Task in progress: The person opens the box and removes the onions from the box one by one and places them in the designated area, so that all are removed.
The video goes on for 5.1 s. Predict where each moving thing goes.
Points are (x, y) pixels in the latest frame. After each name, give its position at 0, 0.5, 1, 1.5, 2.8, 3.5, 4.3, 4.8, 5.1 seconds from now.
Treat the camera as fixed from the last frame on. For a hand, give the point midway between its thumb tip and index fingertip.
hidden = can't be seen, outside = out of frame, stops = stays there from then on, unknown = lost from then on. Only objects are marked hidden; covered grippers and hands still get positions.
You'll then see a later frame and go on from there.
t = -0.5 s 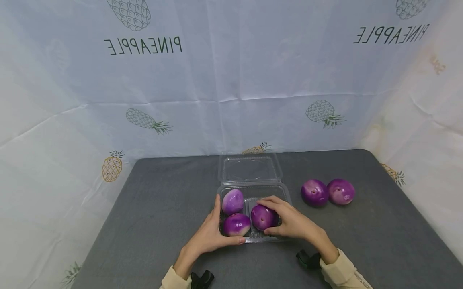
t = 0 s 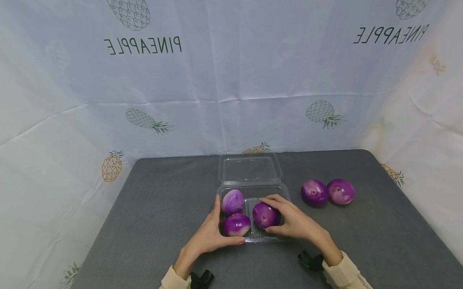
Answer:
dark purple onion: (265, 215) (266, 214) (268, 212) (275, 209) (330, 194) (361, 186) (370, 187) (366, 189) (365, 189)
right hand: (263, 217) (263, 216) (265, 215) (273, 211) (330, 197) (362, 188) (371, 188) (366, 191) (367, 190)

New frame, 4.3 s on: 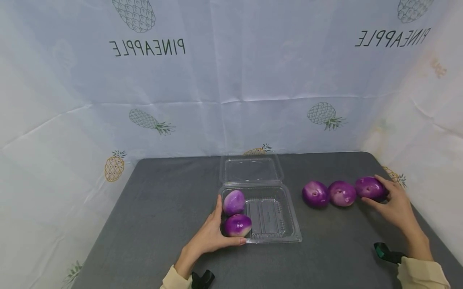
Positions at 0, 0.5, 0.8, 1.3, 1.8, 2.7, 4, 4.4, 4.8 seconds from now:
right hand: (372, 190) (368, 193) (368, 192) (372, 191) (367, 184) (308, 192) (249, 217) (244, 218) (241, 218)

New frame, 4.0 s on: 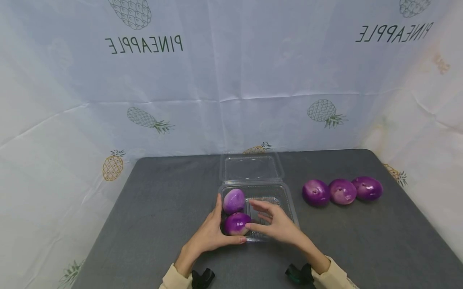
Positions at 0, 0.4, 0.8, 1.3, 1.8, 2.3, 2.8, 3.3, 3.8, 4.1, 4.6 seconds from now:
purple onion with a pale patch: (238, 225) (238, 225) (238, 225) (238, 225) (238, 224) (238, 223) (245, 219) (258, 213) (275, 207) (285, 206) (302, 206)
right hand: (248, 216) (244, 217) (241, 217) (239, 218) (239, 223) (239, 222) (246, 219) (260, 215) (279, 209) (289, 209) (305, 209)

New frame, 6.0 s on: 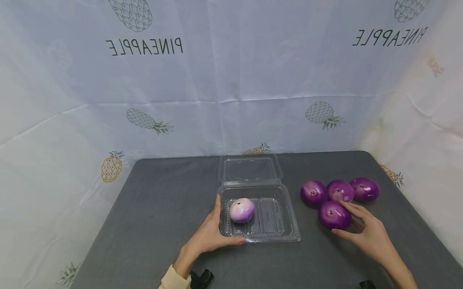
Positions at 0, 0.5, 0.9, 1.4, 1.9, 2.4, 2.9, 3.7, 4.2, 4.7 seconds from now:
right hand: (337, 218) (339, 221) (339, 220) (339, 220) (341, 218) (340, 213) (318, 207) (285, 203) (264, 206) (248, 205)

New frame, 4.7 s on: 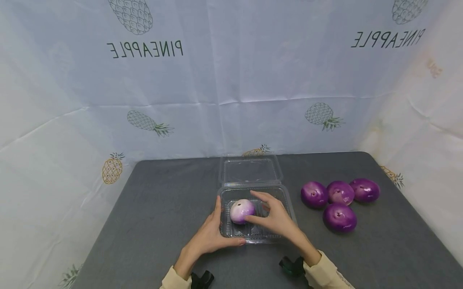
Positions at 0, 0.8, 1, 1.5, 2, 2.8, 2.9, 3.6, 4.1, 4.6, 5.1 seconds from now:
pale white and lilac onion: (242, 212) (241, 210) (241, 210) (253, 203) (276, 201) (302, 200) (306, 200) (337, 202) (361, 206) (373, 209) (371, 214)
right hand: (248, 206) (240, 210) (239, 211) (253, 204) (276, 203) (304, 202) (308, 201) (342, 203) (367, 206) (379, 208) (377, 213)

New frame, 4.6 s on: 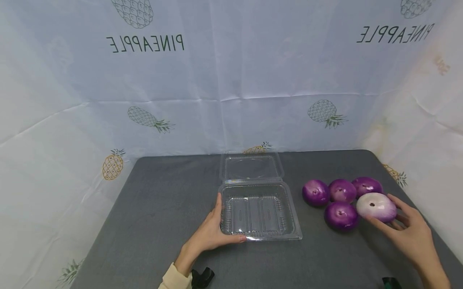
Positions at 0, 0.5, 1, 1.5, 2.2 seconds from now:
right hand: (382, 207) (380, 213) (377, 213) stops

